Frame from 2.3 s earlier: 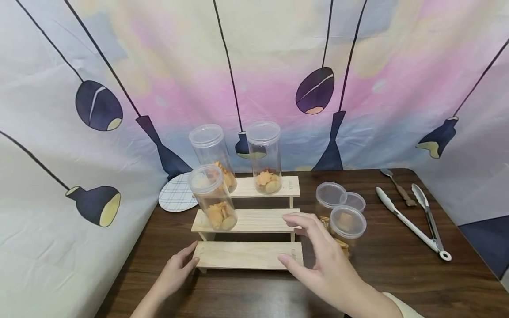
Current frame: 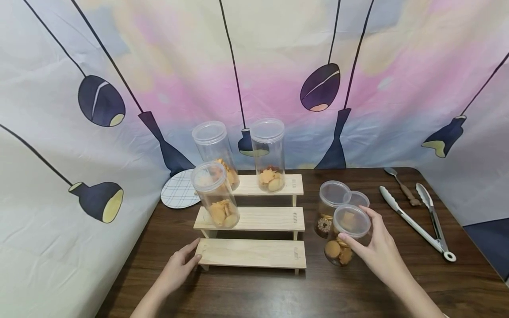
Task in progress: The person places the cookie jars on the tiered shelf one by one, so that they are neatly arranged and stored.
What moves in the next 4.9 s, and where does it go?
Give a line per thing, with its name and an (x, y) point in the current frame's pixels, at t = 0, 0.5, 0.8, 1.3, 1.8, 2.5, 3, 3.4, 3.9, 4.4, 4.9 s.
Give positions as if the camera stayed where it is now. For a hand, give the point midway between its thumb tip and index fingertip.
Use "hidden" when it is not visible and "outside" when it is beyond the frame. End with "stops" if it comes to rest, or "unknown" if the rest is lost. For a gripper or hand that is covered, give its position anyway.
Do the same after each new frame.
clear jar of round brown cookies: (346, 234) (346, 236) (344, 234) (332, 231) (317, 225) (288, 210) (276, 199) (273, 198) (271, 195) stops
right hand: (346, 222) (344, 223) (342, 222) (330, 217) (311, 212) (282, 197) (268, 183) (263, 179) (261, 176) (261, 175) (274, 176)

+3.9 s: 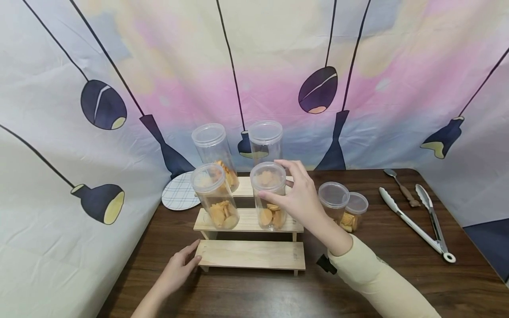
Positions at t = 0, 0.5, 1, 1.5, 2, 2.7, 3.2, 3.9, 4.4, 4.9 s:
clear jar with chocolate ring cookie: (332, 201) (332, 201) (332, 201) (332, 201) (332, 201) (332, 201) (327, 210) (327, 210) (327, 212) (328, 215)
right hand: (260, 177) (259, 176) (271, 177) (299, 181) (320, 188) (332, 195) (331, 197) (330, 198) stops

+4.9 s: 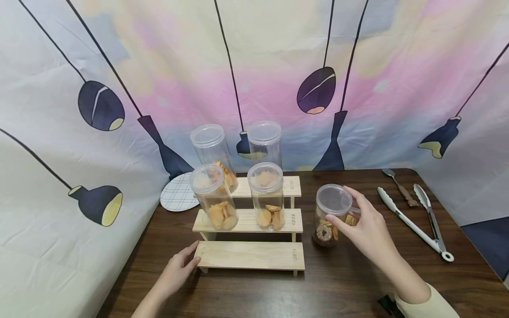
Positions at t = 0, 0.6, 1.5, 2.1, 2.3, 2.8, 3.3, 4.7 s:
clear jar with chocolate ring cookie: (329, 215) (329, 221) (307, 234) (291, 235) (284, 239) (262, 244) (240, 243) (217, 240)
right hand: (331, 202) (329, 207) (305, 221) (290, 223) (282, 226) (258, 232) (237, 234) (207, 229)

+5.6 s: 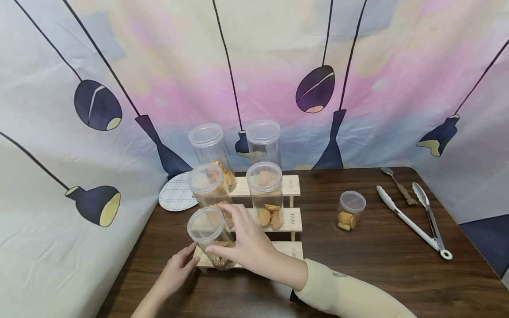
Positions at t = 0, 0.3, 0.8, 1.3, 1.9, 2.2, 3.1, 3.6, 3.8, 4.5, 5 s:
small clear jar of golden cookies: (350, 210) (350, 210) (350, 210) (350, 210) (350, 210) (349, 210) (349, 211) (345, 215) (340, 220) (312, 237) (291, 240)
right hand: (205, 228) (208, 239) (235, 269) (292, 236) (341, 208) (348, 203) (348, 203) (343, 209) (338, 213) (309, 232) (286, 237)

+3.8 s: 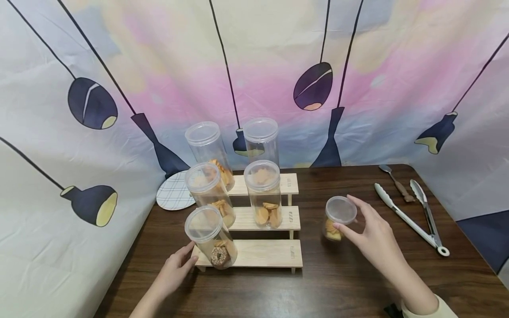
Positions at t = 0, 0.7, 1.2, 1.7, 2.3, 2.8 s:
small clear jar of golden cookies: (339, 218) (310, 236) (289, 239) (276, 243) (268, 244) (268, 244)
right hand: (336, 211) (307, 231) (284, 235) (270, 238) (261, 239) (268, 234)

